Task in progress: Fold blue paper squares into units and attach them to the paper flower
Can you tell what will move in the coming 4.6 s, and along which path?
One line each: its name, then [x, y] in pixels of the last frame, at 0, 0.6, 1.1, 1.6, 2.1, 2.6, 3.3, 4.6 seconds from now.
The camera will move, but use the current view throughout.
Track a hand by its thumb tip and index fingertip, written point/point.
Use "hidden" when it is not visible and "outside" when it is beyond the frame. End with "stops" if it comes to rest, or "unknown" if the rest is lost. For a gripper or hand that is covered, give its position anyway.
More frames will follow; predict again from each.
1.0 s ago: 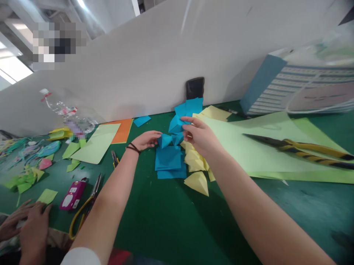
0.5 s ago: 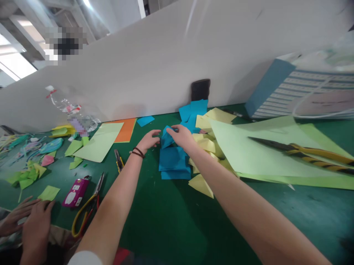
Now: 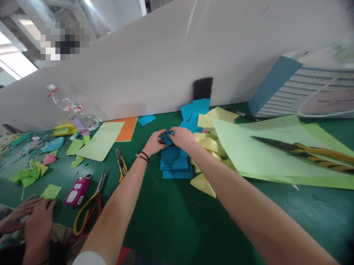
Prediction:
blue paper square: [174, 158] [174, 158] [175, 158] [173, 180] [176, 215] [179, 207] [183, 210] [183, 209]
left hand: [167, 146]/[166, 131] [167, 141]/[166, 132] [170, 166]/[172, 157] [153, 161]/[166, 156] [168, 184]/[171, 164] [171, 221]/[171, 206] [170, 218]/[178, 209] [172, 216]/[179, 208]
right hand: [168, 135]/[171, 131] [188, 137]/[182, 133] [188, 165]/[187, 169] [193, 206]/[186, 207] [194, 228]/[183, 232] [191, 205]/[188, 206] [187, 200]/[182, 199] [188, 199]/[182, 197]

